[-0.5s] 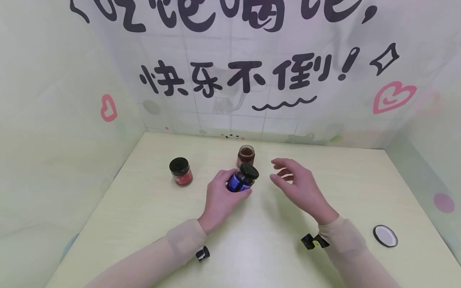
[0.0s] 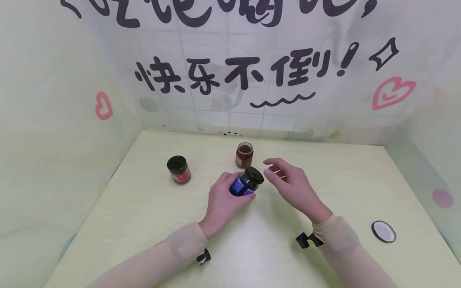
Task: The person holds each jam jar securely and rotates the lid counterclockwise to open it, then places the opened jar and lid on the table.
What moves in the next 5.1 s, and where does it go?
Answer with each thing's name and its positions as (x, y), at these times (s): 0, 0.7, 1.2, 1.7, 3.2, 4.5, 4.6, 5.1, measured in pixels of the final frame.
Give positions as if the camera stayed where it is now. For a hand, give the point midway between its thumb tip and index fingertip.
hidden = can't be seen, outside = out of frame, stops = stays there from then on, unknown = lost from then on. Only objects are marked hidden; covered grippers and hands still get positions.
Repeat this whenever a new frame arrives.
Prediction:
blue-label jam jar: (245, 184) (251, 191) (252, 192) (253, 195) (254, 197) (255, 197) stops
black lid of the blue-label jar: (254, 175) (262, 184) (263, 186) (264, 187) hidden (269, 189) (269, 190) (271, 194)
left hand: (244, 184) (250, 192) (251, 192) (253, 196) (257, 199) stops
right hand: (257, 168) (254, 176) (254, 176) (252, 180) (254, 181) (257, 180) (258, 182) (258, 187)

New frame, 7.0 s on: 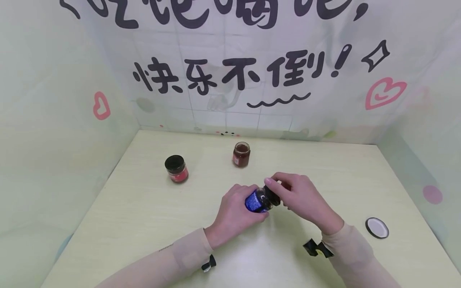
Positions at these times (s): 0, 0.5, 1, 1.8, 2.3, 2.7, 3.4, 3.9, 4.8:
blue-label jam jar: (258, 201) (260, 200) (262, 197) (264, 176) (268, 167) (269, 162) stops
black lid of the blue-label jar: (272, 195) (275, 196) (278, 194) (301, 215) (327, 231) (340, 239) (361, 253) (361, 255) hidden
left hand: (259, 204) (260, 203) (260, 202) (261, 178) (264, 168) (265, 164) (265, 160) (263, 159) (268, 151)
right hand: (260, 186) (260, 190) (266, 190) (297, 218) (316, 234) (330, 236) (352, 253) (352, 253) (319, 217)

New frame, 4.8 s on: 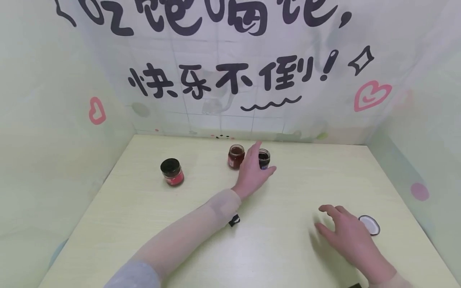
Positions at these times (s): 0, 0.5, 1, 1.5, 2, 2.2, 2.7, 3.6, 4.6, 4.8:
red-label jam jar: (174, 175) (174, 175) (174, 175) (174, 175) (174, 175) (174, 175) (174, 175) (172, 174) (181, 174) (185, 175)
black lid of the red-label jar: (170, 166) (170, 166) (170, 166) (170, 166) (170, 166) (170, 166) (170, 166) (169, 166) (181, 166) (188, 165)
left hand: (262, 153) (251, 159) (231, 165) (204, 175) (178, 178) (171, 178) (162, 175) (170, 173) (180, 176) (185, 177)
right hand: (311, 216) (295, 202) (282, 192) (275, 189) (269, 185) (267, 181) (256, 177) (245, 178) (239, 176) (238, 175)

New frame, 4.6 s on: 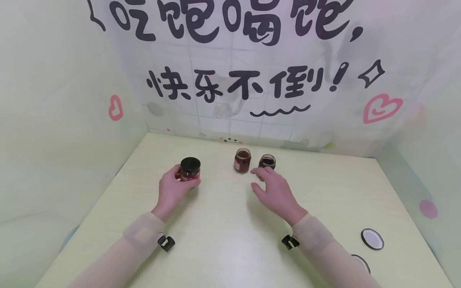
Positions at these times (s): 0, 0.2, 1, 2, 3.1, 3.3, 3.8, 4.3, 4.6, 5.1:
red-label jam jar: (189, 173) (194, 173) (216, 187) (232, 200) (235, 202) (235, 202) (235, 199) (238, 198) (240, 200) (242, 202)
black lid of the red-label jar: (190, 165) (197, 165) (224, 177) (244, 193) hidden hidden hidden hidden (252, 192) (254, 193)
left hand: (189, 174) (194, 175) (215, 188) (231, 203) (235, 208) (235, 208) (238, 204) (242, 203) (245, 207) (246, 210)
right hand: (245, 178) (245, 176) (239, 173) (233, 184) (235, 186) (235, 186) (237, 183) (240, 181) (243, 184) (245, 187)

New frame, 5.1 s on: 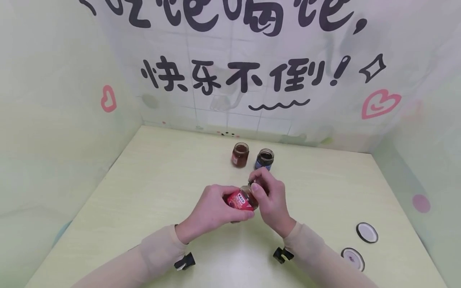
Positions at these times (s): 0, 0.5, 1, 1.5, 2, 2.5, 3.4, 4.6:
red-label jam jar: (241, 198) (235, 199) (236, 201) (234, 200) (234, 201) (236, 202) (235, 202) (213, 168)
black lid of the red-label jar: (254, 190) (249, 190) (249, 194) (248, 192) (248, 192) (251, 197) (251, 199) (274, 220)
left hand: (245, 206) (239, 204) (237, 204) (236, 204) (235, 204) (235, 205) (232, 205) (214, 171)
right hand: (245, 183) (239, 185) (239, 189) (236, 189) (236, 190) (240, 188) (239, 193) (271, 227)

